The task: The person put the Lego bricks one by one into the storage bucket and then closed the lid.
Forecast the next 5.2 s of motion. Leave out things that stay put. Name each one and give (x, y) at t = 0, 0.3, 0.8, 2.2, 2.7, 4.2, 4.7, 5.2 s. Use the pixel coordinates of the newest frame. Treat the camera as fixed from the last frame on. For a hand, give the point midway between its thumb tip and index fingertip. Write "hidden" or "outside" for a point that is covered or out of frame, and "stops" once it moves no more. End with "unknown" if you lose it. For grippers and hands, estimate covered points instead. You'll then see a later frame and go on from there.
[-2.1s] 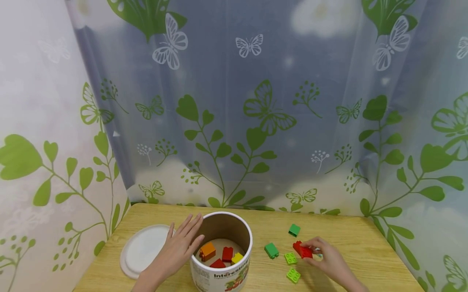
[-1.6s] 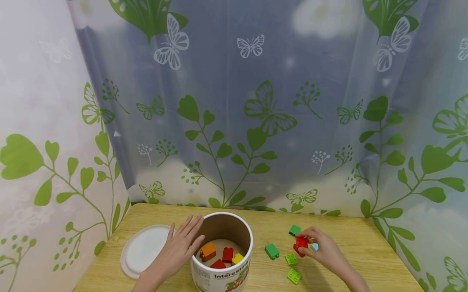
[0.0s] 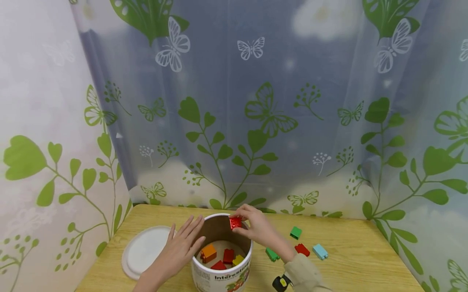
small red Lego brick: (235, 222) (227, 228) (224, 231) (212, 244) stops
lime green Lego brick: (295, 278) (295, 278) (295, 278) (295, 278) (295, 278) (293, 275) (292, 255) (288, 242)
right hand: (232, 220) (224, 225) (222, 227) (263, 217) (276, 235) (288, 269) (286, 250) (282, 238)

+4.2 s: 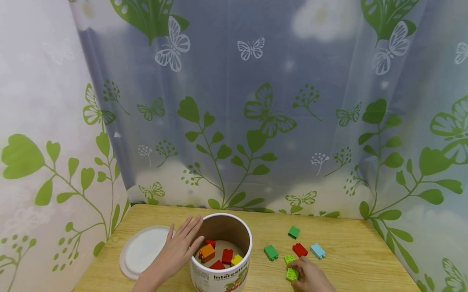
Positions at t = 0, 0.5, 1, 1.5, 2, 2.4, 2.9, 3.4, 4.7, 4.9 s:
lime green Lego brick: (292, 274) (290, 254) (286, 242) (268, 227) (246, 221) (232, 226) (229, 246) stops
right hand: (286, 268) (284, 250) (281, 237) (264, 223) (243, 218) (231, 222) (225, 225) (238, 216) (280, 244) (281, 252)

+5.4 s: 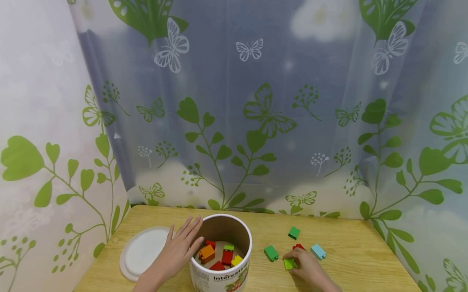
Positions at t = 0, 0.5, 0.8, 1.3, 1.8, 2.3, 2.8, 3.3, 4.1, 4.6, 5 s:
lime green Lego brick: (289, 263) (289, 255) (287, 250) (281, 241) (263, 227) (241, 225) (223, 236) (220, 252) stops
right hand: (283, 259) (283, 251) (281, 246) (276, 237) (259, 223) (237, 222) (222, 232) (221, 232) (245, 216) (271, 215) (289, 217)

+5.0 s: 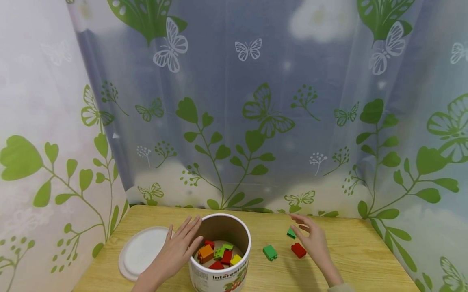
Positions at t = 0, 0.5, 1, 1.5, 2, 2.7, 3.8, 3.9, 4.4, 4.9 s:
light blue Lego brick: (317, 250) (317, 250) (316, 248) (316, 249) (314, 244) (304, 233) (262, 218) (257, 218) (234, 222) (226, 229)
right hand: (287, 217) (304, 226) (310, 238) (310, 243) (307, 238) (297, 227) (259, 214) (253, 214) (232, 217) (223, 224)

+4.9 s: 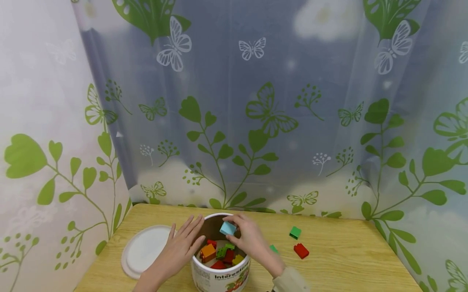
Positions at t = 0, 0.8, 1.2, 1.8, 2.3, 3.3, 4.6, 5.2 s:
light blue Lego brick: (228, 229) (217, 244) stops
red Lego brick: (301, 251) (301, 251) (301, 251) (301, 251) (301, 251) (301, 249) (291, 230) (266, 219)
right hand: (226, 224) (226, 221) (237, 216) (266, 213) (289, 223) (295, 244) (287, 225) (262, 216)

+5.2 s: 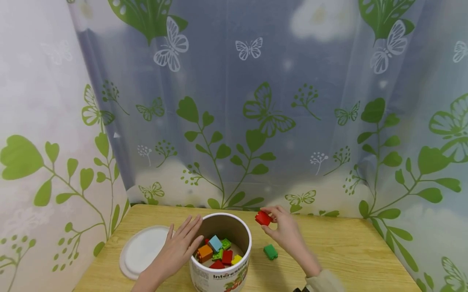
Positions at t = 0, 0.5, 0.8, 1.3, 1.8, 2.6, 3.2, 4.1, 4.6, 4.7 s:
red Lego brick: (263, 218) (241, 222) (232, 229) (227, 235) (219, 262) stops
right hand: (260, 215) (238, 217) (230, 224) (225, 231) (223, 232) (252, 211) (276, 210) (288, 226) stops

